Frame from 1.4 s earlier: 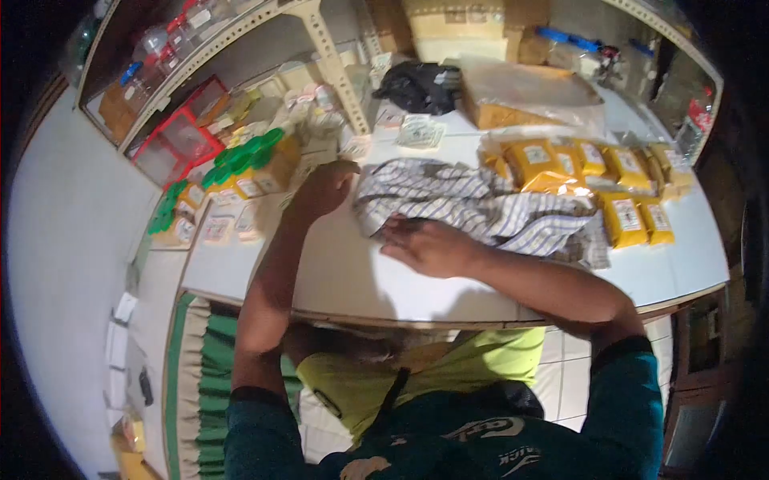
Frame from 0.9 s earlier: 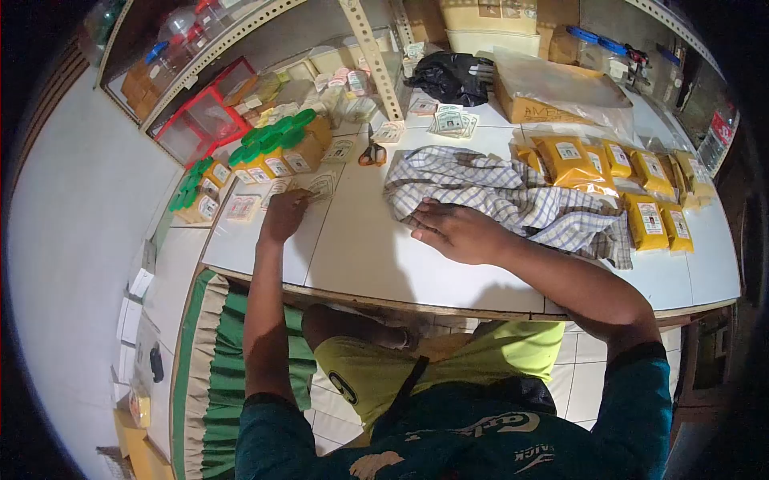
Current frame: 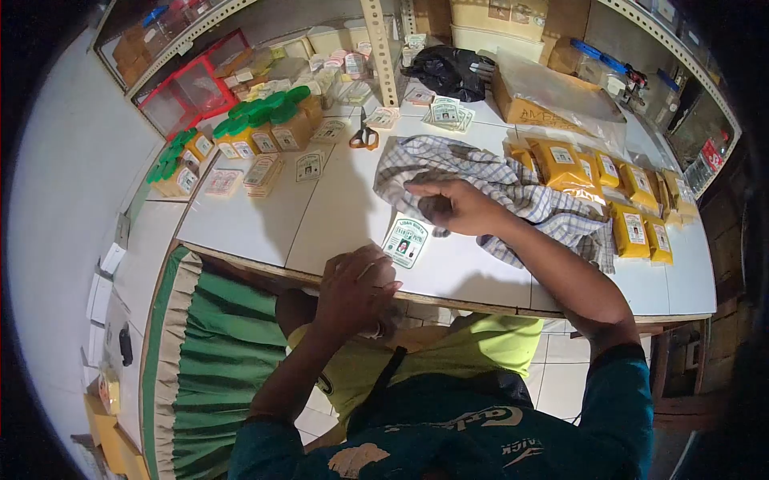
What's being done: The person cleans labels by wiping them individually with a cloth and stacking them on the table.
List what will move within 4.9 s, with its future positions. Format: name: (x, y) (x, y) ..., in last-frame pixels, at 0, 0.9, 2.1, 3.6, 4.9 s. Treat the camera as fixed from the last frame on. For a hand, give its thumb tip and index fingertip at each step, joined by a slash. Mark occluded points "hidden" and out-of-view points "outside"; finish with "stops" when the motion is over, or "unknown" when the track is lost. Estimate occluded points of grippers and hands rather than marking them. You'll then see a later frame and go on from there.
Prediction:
green-printed white label: (406, 240) hidden (406, 235) (450, 114) (450, 114)
green-printed white label: (309, 167) (309, 167) (309, 167) (278, 157) (404, 268)
left hand: (392, 286)/(388, 266) (385, 286)/(382, 273) (372, 250)/(384, 238) (289, 167)/(288, 166) (413, 291)/(400, 255)
right hand: (430, 208)/(406, 180) (406, 262)/(387, 241) (423, 211)/(412, 194) (426, 202)/(415, 197) (416, 251)/(412, 240)

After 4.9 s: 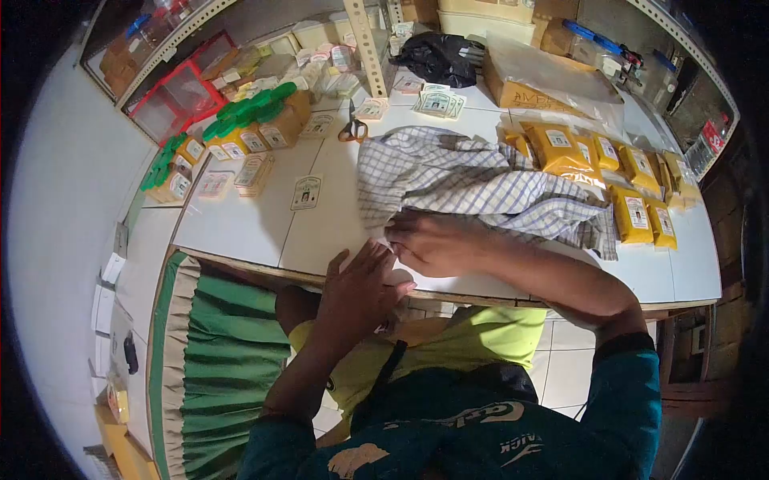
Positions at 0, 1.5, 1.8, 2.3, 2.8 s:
checkered cloth: (481, 186) (500, 183) (507, 186) (494, 180) (482, 187)
green-printed white label: (394, 264) hidden (448, 101) stops
green-printed white label: (306, 192) (306, 192) (306, 192) (306, 193) (380, 239)
left hand: (406, 286)/(391, 249) (388, 77)/(395, 57) (424, 125)/(431, 109) (305, 216)/(304, 206) (387, 272)/(382, 251)
right hand: (408, 244)/(404, 233) (416, 203)/(408, 195) (417, 204)/(411, 194) (402, 208)/(399, 198) (402, 235)/(395, 227)

